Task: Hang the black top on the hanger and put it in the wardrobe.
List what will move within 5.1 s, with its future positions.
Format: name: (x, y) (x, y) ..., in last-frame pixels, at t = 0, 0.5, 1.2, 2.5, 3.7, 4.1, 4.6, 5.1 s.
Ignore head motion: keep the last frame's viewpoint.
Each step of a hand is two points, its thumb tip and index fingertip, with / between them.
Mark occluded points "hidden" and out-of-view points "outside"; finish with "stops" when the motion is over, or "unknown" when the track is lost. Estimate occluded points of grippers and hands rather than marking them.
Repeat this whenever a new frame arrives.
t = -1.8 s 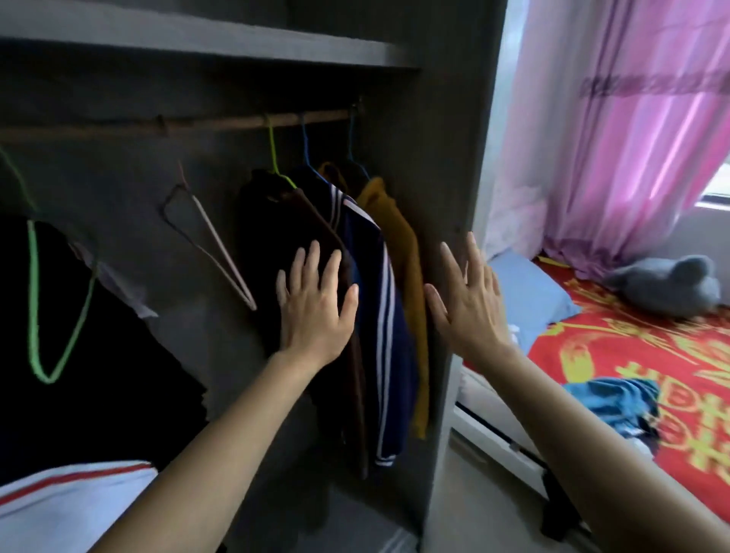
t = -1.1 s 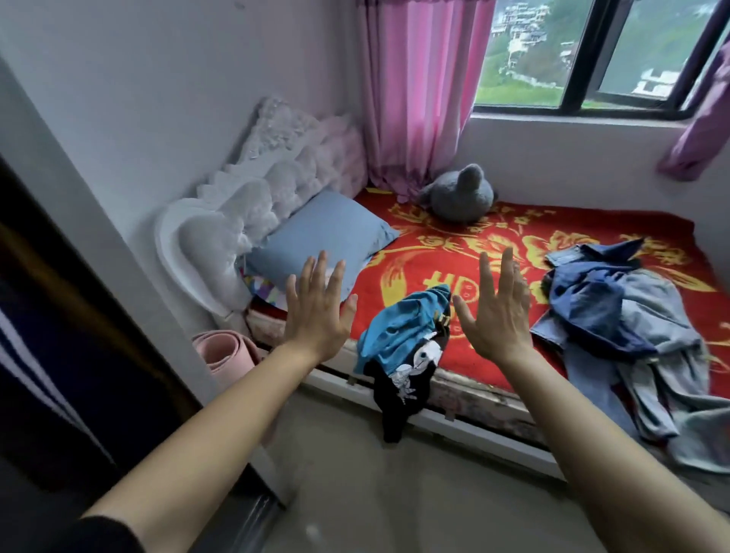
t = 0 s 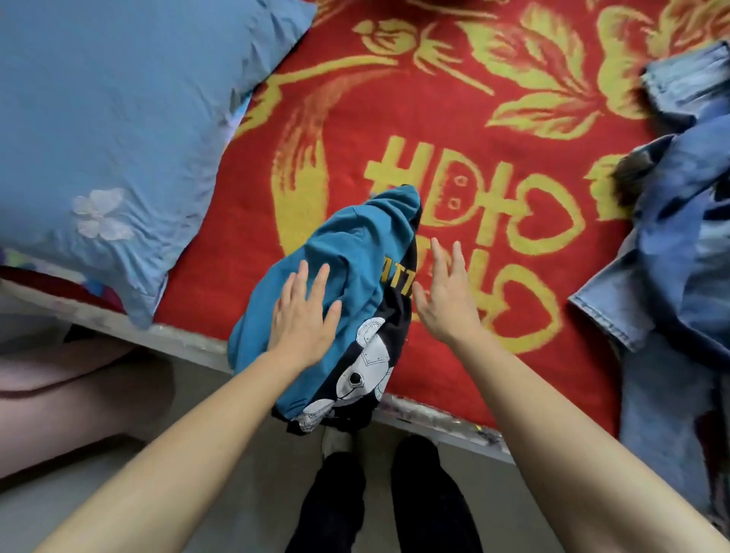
black and teal top: (348, 308) (348, 299) (352, 325) hidden hidden hidden hidden hidden
left hand: (338, 300)/(322, 263) (306, 269)/(299, 255) (329, 324)/(331, 319) unknown
right hand: (417, 282)/(436, 240) (403, 254)/(399, 243) (426, 289)/(431, 310) unknown

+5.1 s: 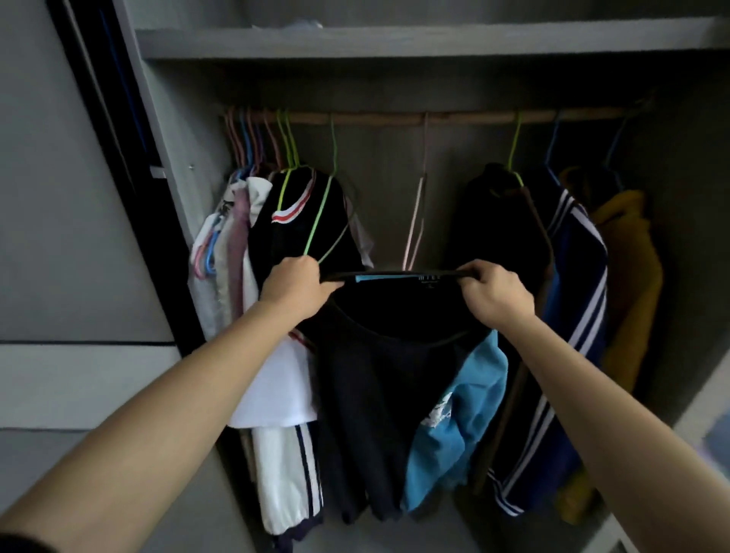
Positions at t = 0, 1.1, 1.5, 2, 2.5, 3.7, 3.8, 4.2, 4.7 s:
black and teal top: (394, 393) (334, 387) (419, 441) (458, 504) (433, 507) (421, 453) (417, 450) (417, 455) (432, 445)
pink hanger: (416, 222) (446, 216) (505, 302) (631, 463) (597, 483) (554, 378) (546, 375) (515, 366) (515, 333)
left hand: (338, 280)/(313, 289) (380, 278)/(381, 282) (450, 293)/(459, 300) (497, 379)/(502, 363) (500, 344)/(480, 362) (499, 293)/(473, 318) (519, 299)/(490, 325) (526, 318)/(503, 334) (514, 284)/(497, 312)
right hand: (463, 279)/(453, 272) (471, 279)/(464, 306) (510, 404)/(520, 431) (628, 385)/(600, 400) (597, 435)/(569, 450) (610, 396)/(598, 416) (593, 392)/(574, 403) (554, 381)/(542, 378) (502, 480)/(511, 465)

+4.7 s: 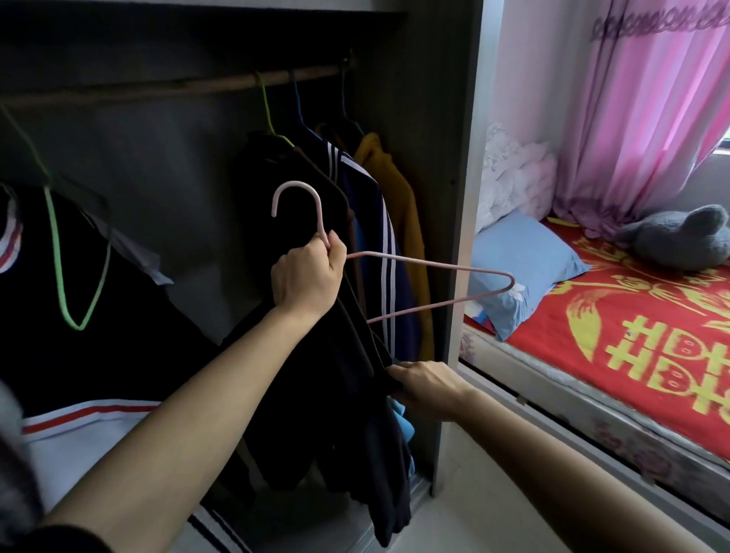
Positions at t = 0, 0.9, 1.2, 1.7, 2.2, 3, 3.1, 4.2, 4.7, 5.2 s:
black and teal top: (331, 405) (370, 399) (378, 398) (369, 403) (349, 384) (306, 297) (298, 282) (293, 304) (293, 304) hidden
pink hanger: (348, 274) (345, 300) (362, 298) (384, 283) (323, 237) (240, 127) (240, 110) (228, 151) hidden hidden
left hand: (331, 232)/(328, 263) (354, 285)/(333, 293) (368, 285)/(341, 297) (309, 243)/(293, 280) (276, 259)/(269, 262) (210, 167)/(201, 149) (201, 151)/(182, 102) (286, 213)/(275, 184) (509, 344)/(491, 307) outside
right hand: (389, 391)/(388, 376) (421, 304)/(427, 299) (408, 301)/(412, 300) (424, 292)/(428, 293) (372, 238)/(387, 255) (289, 133)/(275, 119) (282, 123)/(268, 105) (375, 285)/(377, 255) (581, 381)/(607, 337) outside

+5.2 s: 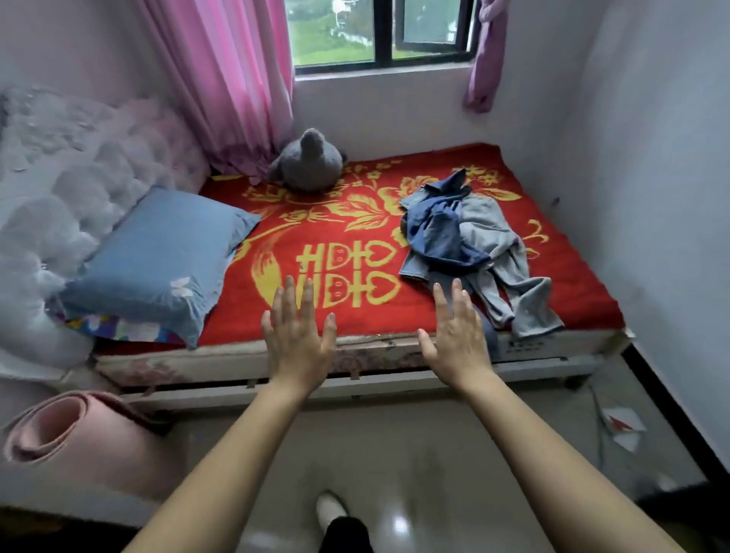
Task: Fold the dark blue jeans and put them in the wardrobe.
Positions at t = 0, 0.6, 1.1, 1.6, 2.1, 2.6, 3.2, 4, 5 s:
dark blue jeans: (439, 228) (439, 228) (439, 228) (439, 228) (415, 239) (414, 240) (418, 230) (395, 127) (349, 215)
left hand: (331, 315)/(307, 280) (427, 215)/(416, 196) (444, 234)/(434, 213) (429, 259)/(417, 248) (373, 253)/(368, 249) (413, 277)/(408, 269) (397, 263)/(383, 263) (332, 90)/(332, 84) (292, 171)/(298, 171)
right hand: (420, 331)/(441, 284) (492, 227)/(508, 200) (491, 237)/(496, 219) (467, 274)/(464, 267) (438, 253)/(446, 259) (425, 267)/(427, 267) (445, 242)/(446, 247) (441, 42)/(448, 39) (387, 147)/(387, 150)

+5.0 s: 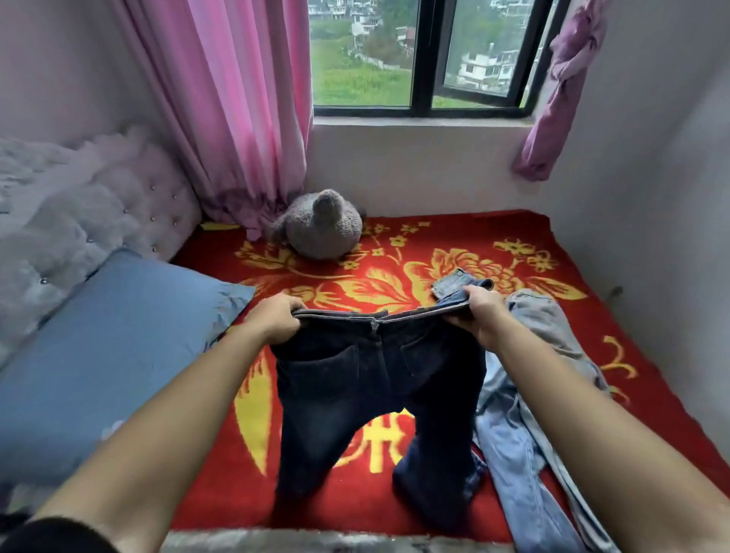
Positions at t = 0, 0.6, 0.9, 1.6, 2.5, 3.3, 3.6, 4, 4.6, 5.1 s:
dark blue jeans: (382, 382) (373, 249) (373, 113) (351, 355) (358, 448) (353, 461) (350, 464) (346, 460) (333, 433) (332, 442)
left hand: (298, 323)/(308, 323) (294, 172)/(305, 163) outside (267, 368)/(277, 358) outside/(284, 552) outside (402, 535)/(390, 535) (429, 521)/(414, 515) (321, 491)/(326, 488) (258, 519)/(257, 519)
right hand: (459, 293)/(455, 294) (438, 158)/(440, 153) outside (421, 362)/(427, 349) outside (431, 533)/(440, 525) (435, 461)/(445, 462) (432, 440)/(429, 439) (343, 403)/(339, 405) (272, 441)/(283, 419)

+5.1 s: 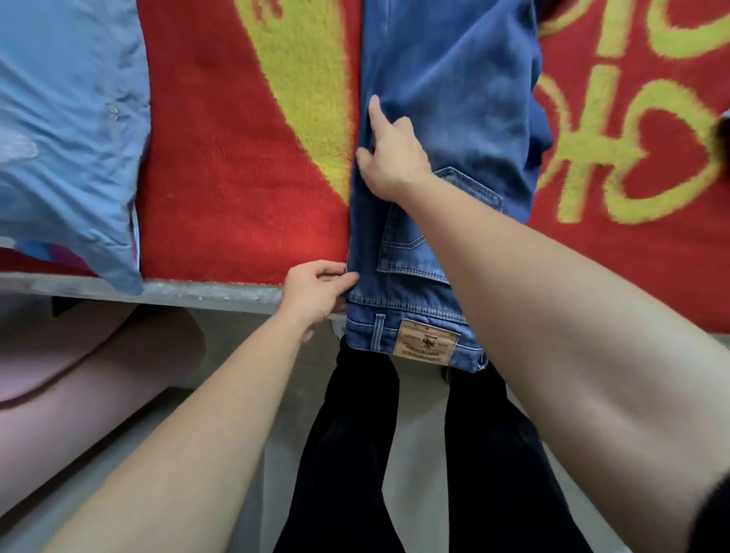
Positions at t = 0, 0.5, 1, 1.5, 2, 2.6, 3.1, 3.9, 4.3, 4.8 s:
dark blue jeans: (445, 148) (436, 102) (436, 102) (464, 45) (451, 5) outside outside outside (446, 65) (459, 146)
left hand: (354, 278)/(349, 275) (368, 178)/(357, 163) outside outside outside outside outside outside (382, 196)/(352, 177) (394, 295)/(387, 315)
right hand: (362, 149)/(377, 98) (472, 49)/(487, 13) outside outside outside outside outside (469, 23)/outside (485, 204)/(530, 203) (476, 303)/(479, 313)

